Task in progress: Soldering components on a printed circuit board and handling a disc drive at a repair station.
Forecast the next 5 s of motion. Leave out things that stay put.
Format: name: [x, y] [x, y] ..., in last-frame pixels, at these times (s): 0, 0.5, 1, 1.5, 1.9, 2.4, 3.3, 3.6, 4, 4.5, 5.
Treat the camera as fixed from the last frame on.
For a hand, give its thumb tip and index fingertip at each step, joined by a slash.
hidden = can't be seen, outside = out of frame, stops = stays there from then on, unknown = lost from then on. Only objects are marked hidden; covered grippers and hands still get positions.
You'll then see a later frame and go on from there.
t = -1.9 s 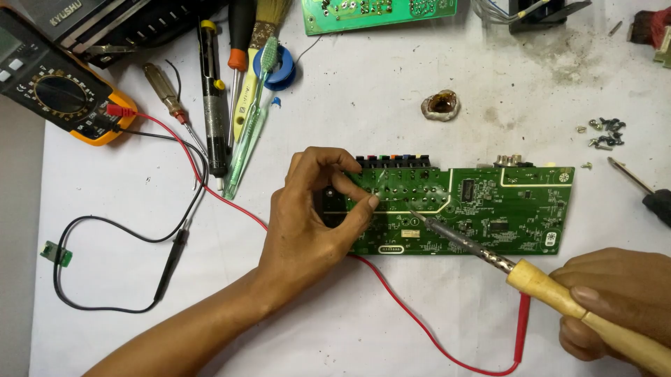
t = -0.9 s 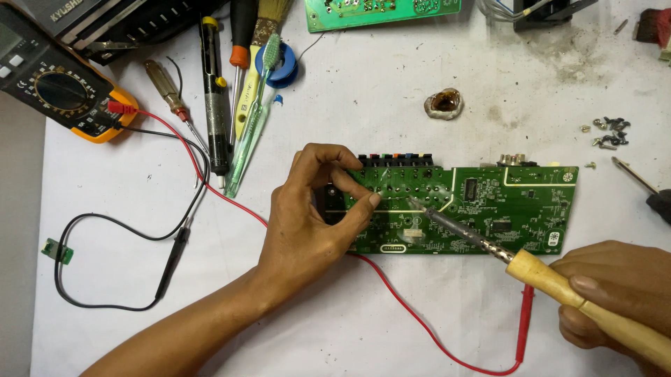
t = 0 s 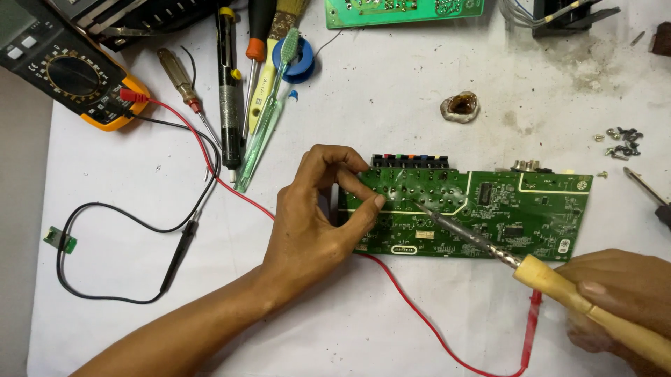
wooden-handled soldering iron: [540, 275] [536, 275] [540, 279] [530, 279] [526, 277] [526, 276] [530, 269] [529, 269] [541, 265] [614, 187] [605, 150]
short piece of solder wire: [394, 185] [396, 186] [394, 183] [390, 188] [392, 187] [393, 187] [390, 188] [389, 189] [388, 189] [400, 164] [455, 104]
left hand: [380, 200]/[361, 171] [382, 201]/[363, 172] [377, 197]/[354, 172] [374, 199]/[351, 175] [375, 199]/[352, 175] [373, 199]/[353, 175] [368, 193]/[345, 164] [368, 195]/[345, 166] [368, 195]/[342, 166] [378, 159]/[347, 128] [433, 95]/[417, 62]
right hand: [580, 281]/[585, 321] [591, 333]/[573, 274] [584, 329]/[582, 279] [560, 278]/[604, 315] [558, 271]/[597, 324] [560, 268]/[602, 324] [601, 308]/[569, 261] [586, 313]/[570, 268] [580, 318]/[588, 265] outside/[664, 184] [639, 157]/[658, 147]

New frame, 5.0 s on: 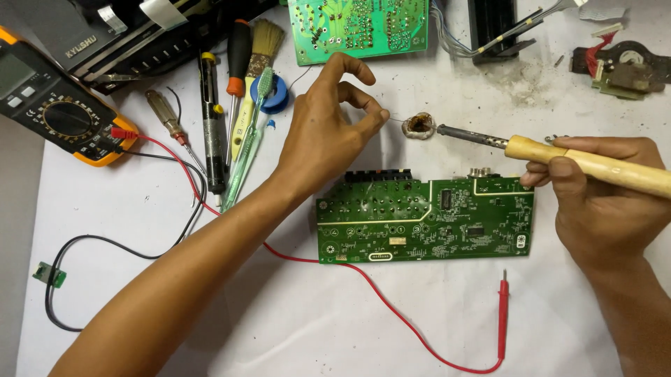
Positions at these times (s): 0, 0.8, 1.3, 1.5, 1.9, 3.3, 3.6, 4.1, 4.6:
wooden-handled soldering iron: [533, 151] [554, 153] [556, 156] [556, 158] [556, 157] [555, 183] [511, 245] [491, 266] [478, 275]
short piece of solder wire: [404, 120] [415, 120] [416, 121] [415, 116] [417, 114] [334, 178] [330, 217] [342, 212] [346, 211]
left hand: [385, 114]/[368, 88] [395, 116]/[388, 80] [397, 121]/[390, 86] [396, 111]/[389, 76] [394, 109]/[391, 72] [319, 173]/[293, 135] [314, 214]/[292, 181] [327, 210]/[307, 185] [331, 212]/[312, 187]
right hand: [557, 154]/[573, 146] [594, 162]/[595, 149] [598, 164]/[599, 153] [596, 169]/[600, 153] [599, 169]/[599, 155] [614, 200]/[596, 177] [546, 253]/[508, 266] [524, 280]/[497, 270] [504, 265]/[544, 317]

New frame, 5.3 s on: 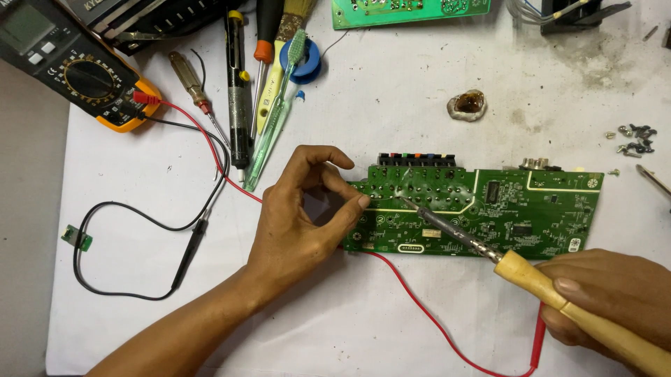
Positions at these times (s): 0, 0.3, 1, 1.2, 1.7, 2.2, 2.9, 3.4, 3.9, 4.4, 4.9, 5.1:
wooden-handled soldering iron: [522, 273] [522, 273] [518, 276] [518, 276] [520, 277] [519, 275] [520, 275] [547, 271] [641, 230] [667, 204] outside outside
short piece of solder wire: [385, 198] [385, 198] [385, 200] [386, 200] [383, 198] [383, 197] [384, 199] [364, 181] [386, 162] [421, 127] [445, 97] [471, 97]
left hand: [367, 198]/[350, 169] [367, 198]/[350, 169] [368, 200]/[351, 170] [368, 201]/[351, 172] [366, 198]/[349, 170] [367, 197]/[348, 168] [367, 198]/[348, 170] [343, 179]/[318, 143] [356, 162]/[331, 131] [387, 122]/[362, 97] [416, 90]/[400, 67] [447, 87]/[438, 59]
right hand: [553, 287]/[589, 313] [556, 267]/[602, 324] [554, 320]/[550, 285] [556, 318]/[548, 291] [563, 317]/[544, 305] [547, 270]/[596, 328] [567, 323]/[551, 284] [581, 326]/[596, 277] outside/[649, 273] outside outside outside

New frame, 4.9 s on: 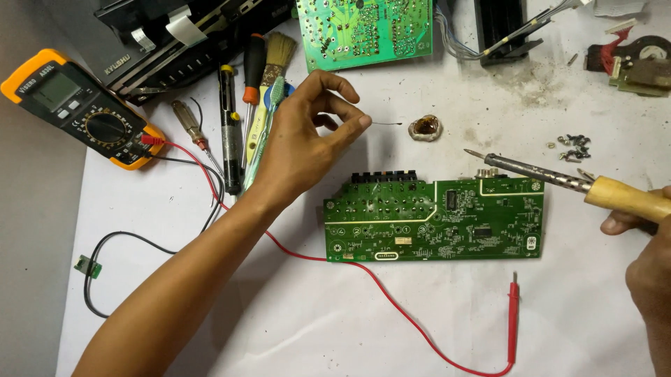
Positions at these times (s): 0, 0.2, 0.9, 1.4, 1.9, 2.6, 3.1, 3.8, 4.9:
wooden-handled soldering iron: [612, 195] [611, 193] [595, 197] [592, 200] [590, 201] [584, 200] [612, 203] hidden [527, 215]
short piece of solder wire: [387, 124] [408, 122] [398, 125] [381, 131] [380, 127] [377, 126] [367, 122] stops
long green circuit board with connectors: [434, 220] [434, 220] [434, 220] [434, 220] [434, 220] [434, 220] [434, 220] [434, 217] [440, 205]
left hand: [368, 119]/[352, 102] [394, 116]/[382, 95] [381, 118]/[365, 104] [369, 123]/[351, 108] [365, 118]/[348, 106] [365, 120]/[347, 105] [316, 177]/[306, 149] [345, 269]/[336, 192] [349, 246]/[344, 171]
right hand: outside/[632, 219] outside/[656, 211] [663, 237]/[627, 242] [663, 258]/[618, 251] [662, 258]/[627, 257] [645, 226]/[595, 237] [625, 220]/[625, 211] unknown

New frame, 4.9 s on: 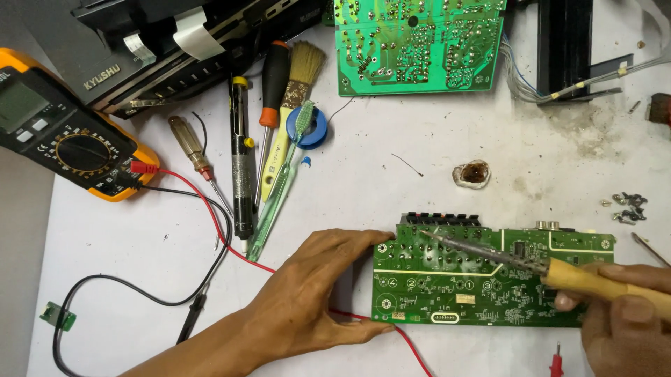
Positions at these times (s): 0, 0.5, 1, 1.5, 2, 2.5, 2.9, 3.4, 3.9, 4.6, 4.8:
wooden-handled soldering iron: [571, 279] [557, 278] [557, 277] [565, 276] [559, 275] [560, 276] [568, 278] [580, 270] [575, 274] stops
right hand: [626, 285]/[596, 280] [615, 286]/[571, 292] [609, 282]/[587, 279] [628, 280]/[581, 296] [620, 281]/[582, 287] [621, 289]/[587, 291] [610, 275]/[593, 280] [640, 273]/[614, 266] [631, 277]/[611, 271] [627, 272]/[609, 273] [631, 270]/[609, 274]

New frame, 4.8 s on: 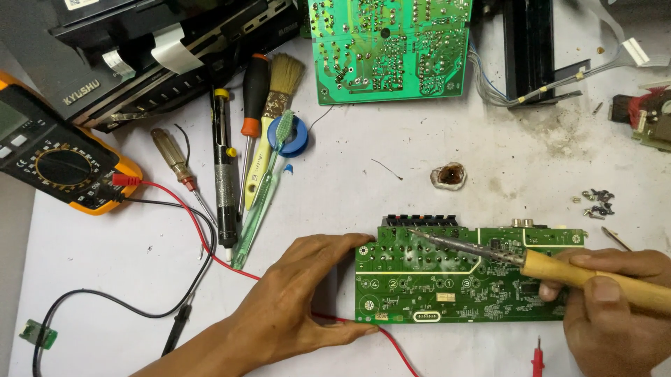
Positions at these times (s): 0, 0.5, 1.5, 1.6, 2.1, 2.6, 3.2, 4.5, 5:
wooden-handled soldering iron: [550, 268] [551, 271] [550, 273] [551, 273] [568, 267] [561, 268] [561, 269] [562, 273] [600, 276]
right hand: [600, 263]/[582, 268] [602, 274]/[583, 268] [602, 275]/[583, 267] [606, 274]/[584, 270] [621, 264]/[597, 268] [614, 266]/[594, 265] [609, 268]/[577, 273] [615, 266]/[581, 296] [665, 291]/[635, 269]

